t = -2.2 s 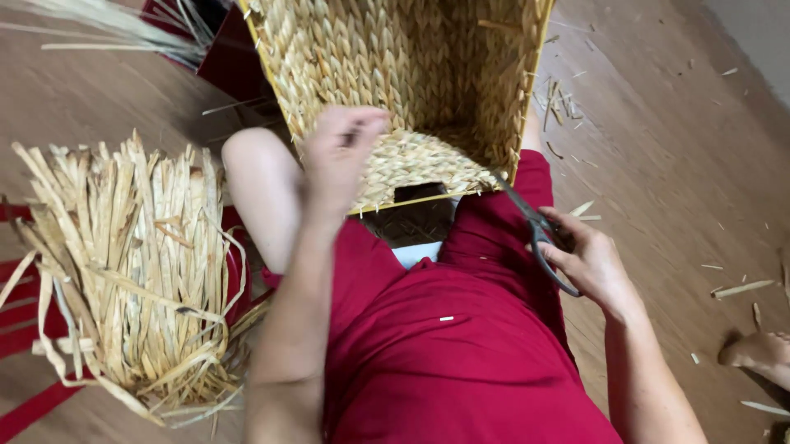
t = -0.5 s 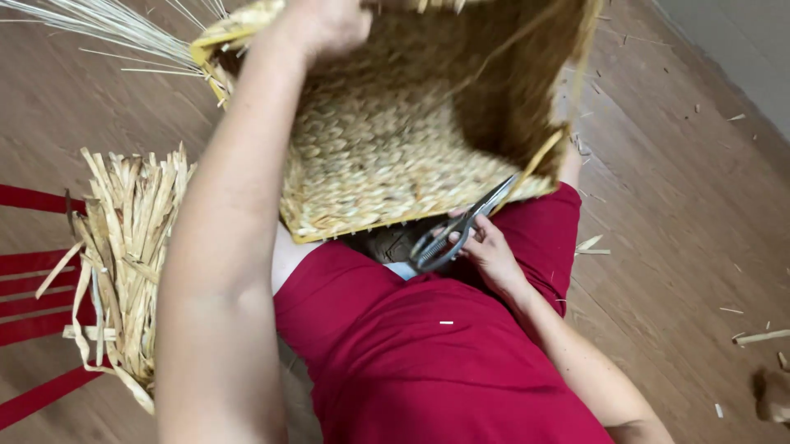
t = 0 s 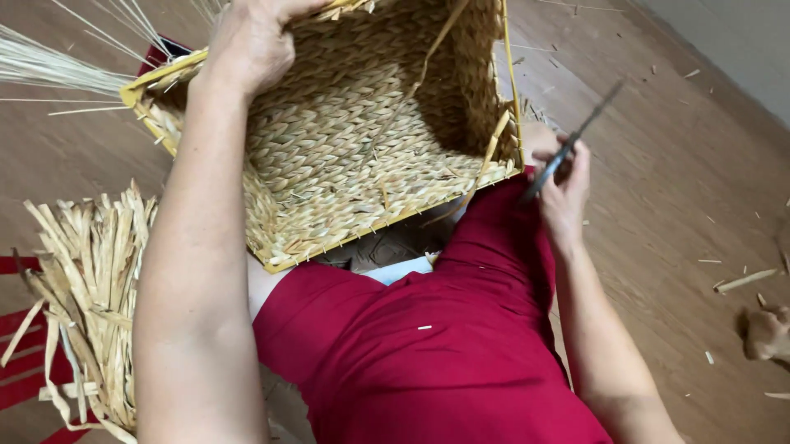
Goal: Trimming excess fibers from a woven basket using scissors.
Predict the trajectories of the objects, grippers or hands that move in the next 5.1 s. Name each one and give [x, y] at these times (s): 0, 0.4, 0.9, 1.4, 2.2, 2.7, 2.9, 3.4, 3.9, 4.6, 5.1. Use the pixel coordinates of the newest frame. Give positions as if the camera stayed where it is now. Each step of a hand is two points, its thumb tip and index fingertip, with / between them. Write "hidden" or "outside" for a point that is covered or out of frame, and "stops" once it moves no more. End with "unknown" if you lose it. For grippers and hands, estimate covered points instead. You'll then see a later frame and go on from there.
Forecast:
black-handled scissors: [562, 154] [539, 156] [559, 212] [536, 190] [562, 211] [535, 191] [532, 191] [533, 195] [478, 192] [531, 167] [513, 172]
tan fiber strip: [488, 160] [488, 160] [488, 160] [488, 156] [422, 143] [474, 149] [451, 128] [239, 290] [75, 350] stops
left hand: [280, 32]/outside [294, 39]/[324, 3] [363, 56]/[377, 59] [488, 173]/[480, 171] [424, 159]/[419, 161] [485, 161]/[466, 159] [469, 143]/[451, 150] [184, 265]/[186, 234] [285, 223]/[269, 195] [202, 158]/[168, 129] [195, 182]/[166, 169]
right hand: [541, 163]/[562, 137] [515, 174]/[528, 148] [560, 219]/[546, 197] [545, 187]/[527, 191] [556, 236]/[556, 198] [525, 218]/[523, 179] [532, 215]/[521, 183] [527, 211]/[522, 183] [488, 220]/[476, 174] [509, 170]/[533, 137] [496, 178]/[515, 146]

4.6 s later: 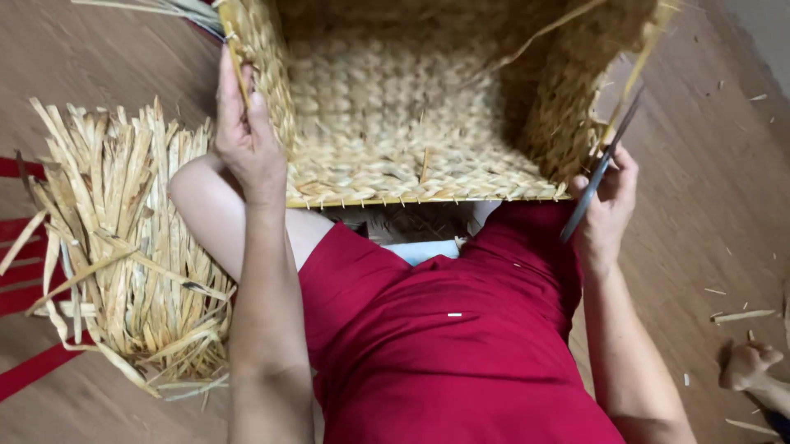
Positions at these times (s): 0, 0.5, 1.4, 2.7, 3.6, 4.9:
black-handled scissors: [599, 173] [576, 174] [550, 214] [505, 175] [492, 166] [485, 211]
left hand: [254, 91]/[225, 50] [240, 117]/[214, 95] [470, 155]/[473, 141] [475, 130]/[472, 132] [441, 131]/[445, 128] [425, 175]/[420, 167]
right hand: [575, 171]/[609, 140] [557, 177]/[586, 146] [542, 240]/[561, 200] [504, 209]/[525, 163] [493, 190]/[503, 152] [490, 238]/[491, 193]

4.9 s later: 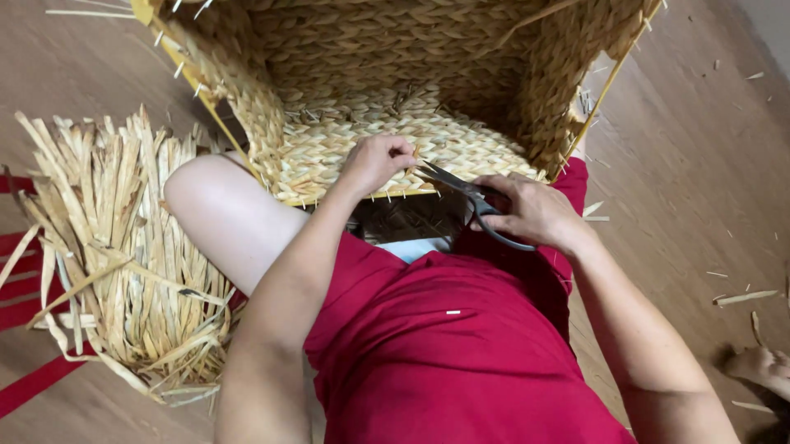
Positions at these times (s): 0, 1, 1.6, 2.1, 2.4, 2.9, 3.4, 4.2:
black-handled scissors: [475, 197] [464, 183] [462, 190] [489, 174] [475, 168] [465, 176] [447, 190] [438, 167]
left hand: [414, 164]/[409, 156] [416, 145]/[411, 145] [400, 126]/[399, 127] [435, 135]/[432, 135] [428, 133]/[425, 132] [399, 105]/[400, 106] [387, 160]/[382, 158] [372, 143]/[371, 138]
right hand: [482, 224]/[481, 179] [462, 210]/[472, 167] [472, 211]/[468, 177] [486, 203]/[502, 160] [469, 194]/[482, 156] [471, 193]/[470, 162] [442, 219]/[451, 173] [434, 194]/[441, 151]

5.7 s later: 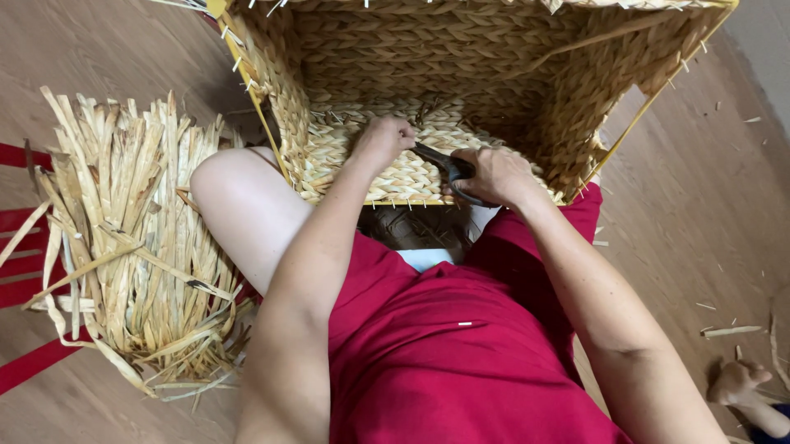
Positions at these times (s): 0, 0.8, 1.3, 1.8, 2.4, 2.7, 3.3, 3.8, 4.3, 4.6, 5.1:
black-handled scissors: [451, 166] [453, 150] [438, 158] [424, 152] [418, 150] [417, 152] [429, 156] [402, 149] [428, 175] [433, 201] [403, 208]
left hand: [413, 139]/[410, 142] [400, 123]/[410, 121] [381, 125]/[378, 128] [386, 120]/[384, 121] [384, 120]/[386, 125] [386, 119]/[387, 124] [343, 105]/[333, 103] [340, 117]/[337, 106] [357, 147]/[353, 148] [366, 171]/[365, 172] [358, 163]/[359, 167]
right hand: [452, 190]/[456, 154] [458, 168]/[460, 138] [441, 180]/[449, 145] [427, 172]/[437, 139] [418, 170]/[433, 149] [420, 167]/[440, 151] [435, 169]/[440, 139] [407, 166]/[416, 138] [431, 196]/[439, 159] [441, 229]/[437, 186] [404, 232]/[407, 191]

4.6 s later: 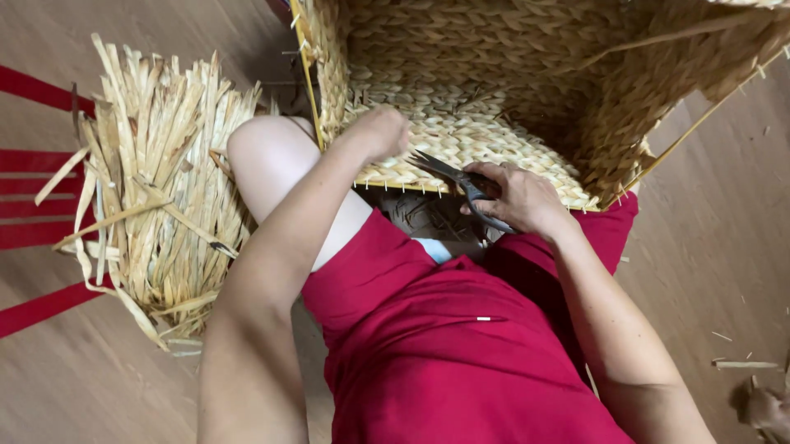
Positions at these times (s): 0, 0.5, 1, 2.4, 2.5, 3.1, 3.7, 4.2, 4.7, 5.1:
black-handled scissors: [463, 183] [432, 187] [444, 166] [398, 189] [396, 188] [411, 186] [427, 197] [438, 195] [424, 193] [609, 187]
left hand: [397, 149]/[396, 149] [391, 140]/[391, 144] [369, 122]/[374, 118] [361, 138]/[368, 131] [361, 137]/[367, 131] [376, 127]/[379, 128] [362, 155]/[364, 138] [369, 151]/[378, 145] [381, 143]/[380, 144] [313, 137]/[310, 113]
right hand: [468, 210]/[468, 168] [431, 210]/[437, 171] [444, 187]/[445, 146] [392, 214]/[397, 172] [387, 212]/[393, 173] [407, 211]/[411, 174] [425, 227]/[429, 179] [436, 221]/[438, 178] [432, 214]/[429, 177] [606, 193]/[616, 163]

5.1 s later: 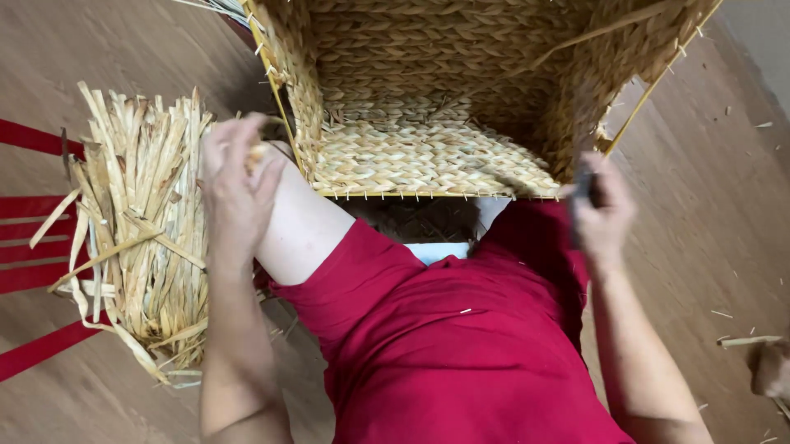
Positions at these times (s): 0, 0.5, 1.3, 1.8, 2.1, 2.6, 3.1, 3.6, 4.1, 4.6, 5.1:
woven rectangular basket: [457, 86] [463, 71] [462, 72] [478, 76] [484, 73] [496, 80] [463, 85] stops
black-handled scissors: [580, 179] [637, 121] [622, 192] [581, 146] [564, 164] [579, 164] [572, 217] [557, 200] [558, 204] [592, 227] [571, 225]
long thin fiber strip: [570, 43] [570, 43] [570, 43] [570, 43] [570, 43] [570, 43] [570, 43] [462, 118] [510, 98] [347, 165] [175, 236]
left hand: [290, 158]/[285, 136] [298, 104]/[281, 56] outside [324, 46]/[332, 34] [375, 10]/outside [480, 55]/[495, 46] [509, 160]/[513, 143] [530, 164]/[524, 156] [523, 101]/[521, 99] [67, 185]/[62, 161] [502, 177]/[509, 157]
right hand: [578, 185]/[584, 155] [619, 118]/[644, 93] [597, 201]/[618, 181] [554, 155]/[581, 139] [538, 172]/[558, 159] [556, 162]/[581, 150] [572, 249]/[584, 208] [556, 223]/[577, 198] [556, 234]/[570, 198] [579, 252]/[599, 211] [562, 255]/[578, 209]

